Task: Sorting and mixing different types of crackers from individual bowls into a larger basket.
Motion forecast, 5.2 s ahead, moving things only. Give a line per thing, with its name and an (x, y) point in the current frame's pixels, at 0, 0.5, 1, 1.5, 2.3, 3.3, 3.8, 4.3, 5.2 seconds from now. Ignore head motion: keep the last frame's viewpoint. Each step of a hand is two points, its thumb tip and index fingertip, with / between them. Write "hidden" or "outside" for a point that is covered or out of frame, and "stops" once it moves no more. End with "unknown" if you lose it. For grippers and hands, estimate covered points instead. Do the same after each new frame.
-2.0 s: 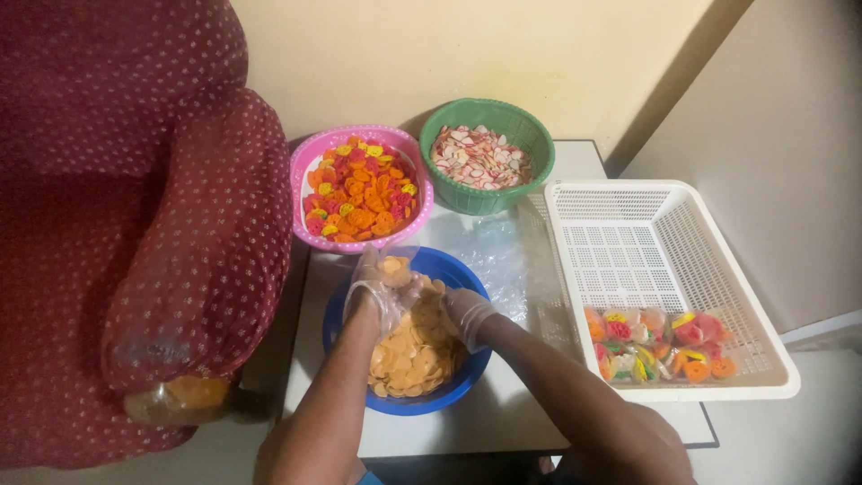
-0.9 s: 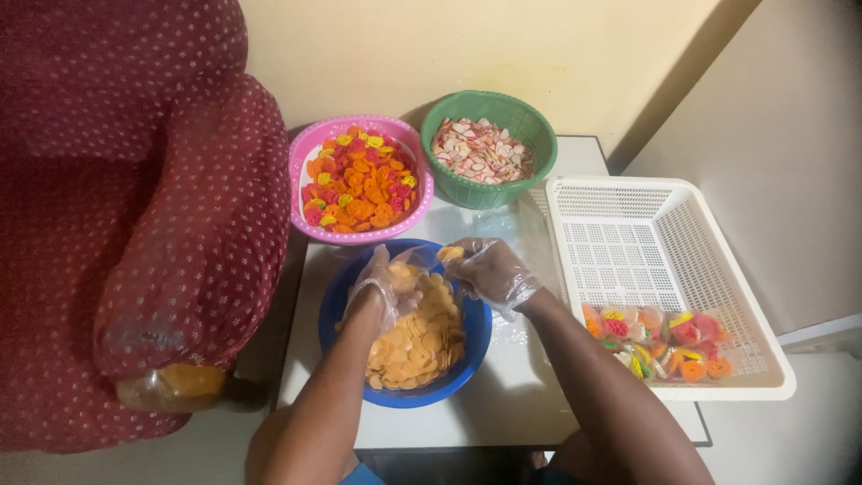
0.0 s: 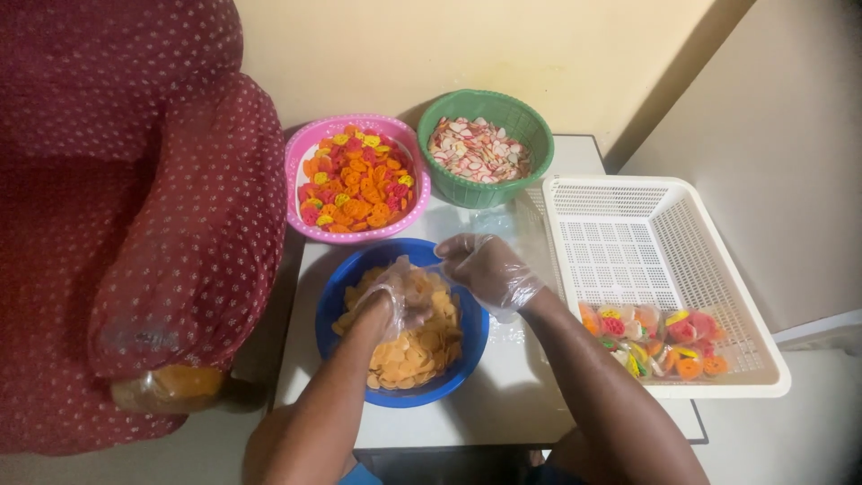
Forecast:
small clear bag of tan crackers: (418, 286) (420, 284) (405, 274) (406, 274) (401, 272) (398, 270) (405, 273) (417, 284) (407, 273)
pinch of tan round crackers: hidden hidden hidden hidden hidden (427, 285) (457, 240) hidden hidden
left hand: (403, 259)/(405, 280) (406, 257)/(413, 276) (381, 244)/(412, 271) (386, 241)/(390, 257) (385, 239)/(382, 255) (373, 240)/(379, 245) (390, 242)/(395, 254) (416, 243)/(412, 263) (348, 307)/(383, 297)
right hand: (443, 270)/(434, 254) (438, 245)/(438, 237) (436, 286)/(437, 281) (426, 345)/(442, 333) (428, 345)/(439, 337) (431, 291)/(419, 279) (442, 246)/(442, 239) (431, 271)/(418, 255) (467, 242)/(453, 243)

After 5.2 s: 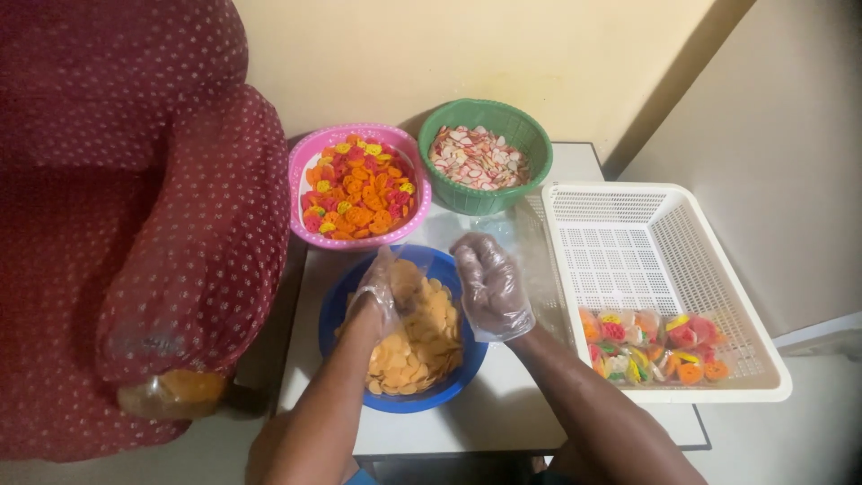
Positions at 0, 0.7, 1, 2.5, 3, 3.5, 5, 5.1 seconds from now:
left hand: (349, 312)/(383, 302) (360, 335)/(393, 304) (378, 334)/(392, 306) (375, 325)/(403, 306) (373, 265)/(381, 263) (372, 231)/(375, 234) (417, 245)/(426, 271) (418, 246)/(426, 271)
right hand: (465, 248)/(451, 249) (431, 361)/(440, 356) (433, 361)/(442, 354) (430, 367)/(443, 359) (434, 369)/(444, 359) (420, 339)/(434, 335) (438, 285)/(426, 279) (436, 284)/(423, 278)

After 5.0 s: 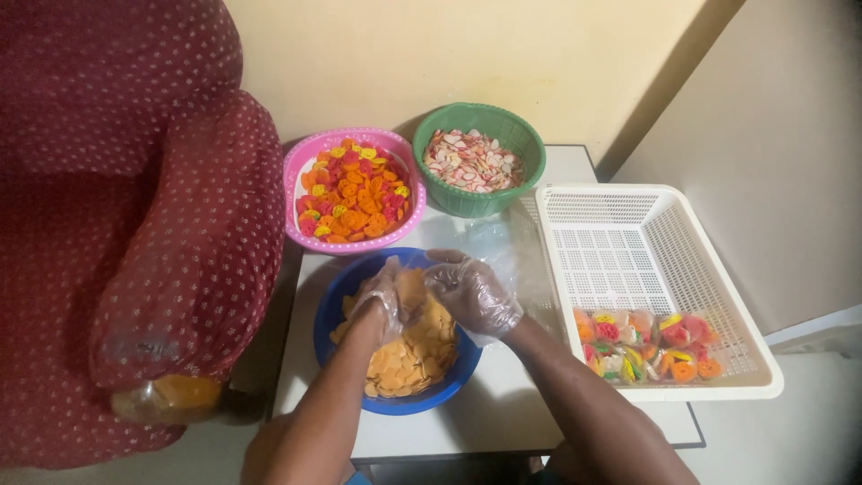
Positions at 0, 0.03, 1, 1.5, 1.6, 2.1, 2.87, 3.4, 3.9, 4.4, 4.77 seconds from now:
small clear bag of tan crackers: (411, 287) (410, 287) (413, 289) (407, 288) (408, 287) (405, 285) (417, 296) (430, 297) (474, 290) (578, 269) (604, 274)
left hand: (412, 249)/(421, 274) (413, 249)/(422, 274) (416, 276)/(414, 283) (411, 289)/(405, 288) (412, 283)/(404, 284) (414, 246)/(403, 275) (390, 242)/(408, 254) (429, 267)/(424, 269) (463, 257)/(462, 255) (572, 242)/(570, 242) (602, 248)/(593, 250)
right hand: (433, 287)/(421, 281) (431, 287)/(418, 281) (425, 276)/(433, 296) (413, 294)/(413, 283) (419, 295)/(420, 290) (419, 293)/(423, 292) (430, 283)/(429, 276) (443, 282)/(443, 276) (496, 261)/(488, 257) (602, 262)/(600, 260) (614, 272)/(615, 269)

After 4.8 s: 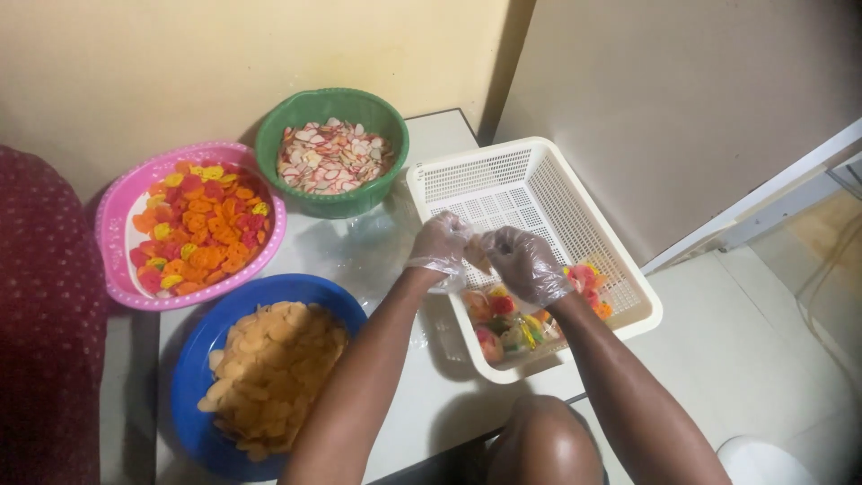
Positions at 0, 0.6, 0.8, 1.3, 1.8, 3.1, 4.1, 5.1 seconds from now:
small clear bag of tan crackers: (477, 256) (468, 275) (467, 274) (470, 275) (469, 276) hidden (453, 286) (453, 286)
left hand: (470, 229)/(465, 231) (461, 252)/(455, 249) (461, 250)/(459, 248) (457, 251)/(461, 248) (459, 260)/(467, 252) (364, 259)/(348, 261) (256, 315)/(264, 310) (260, 324)/(267, 315)
right hand: (482, 254)/(484, 250) (469, 274)/(467, 273) (462, 270)/(467, 268) (477, 265)/(477, 256) (477, 263)/(478, 265) (388, 294)/(384, 278) (365, 280)/(379, 278) (377, 288)/(375, 289)

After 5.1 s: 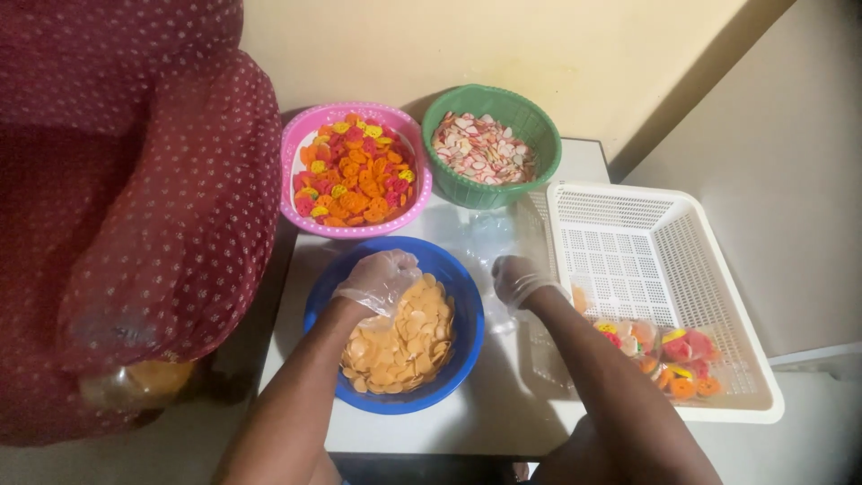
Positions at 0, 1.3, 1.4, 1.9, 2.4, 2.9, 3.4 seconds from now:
empty clear plastic bag: (494, 276) (427, 278) (427, 277) (425, 282) (436, 289) stops
left hand: (418, 270)/(418, 265) (418, 250)/(417, 248) (416, 251)/(416, 245) (418, 255)/(417, 255) (425, 260)/(424, 258) (421, 262)/(421, 263) (429, 272)/(426, 267)
right hand: (497, 277)/(492, 278) (443, 284)/(439, 287) (442, 275)/(443, 278) (443, 269)/(437, 271) (436, 279)/(437, 240) (441, 281)/(457, 286) (448, 262)/(441, 263)

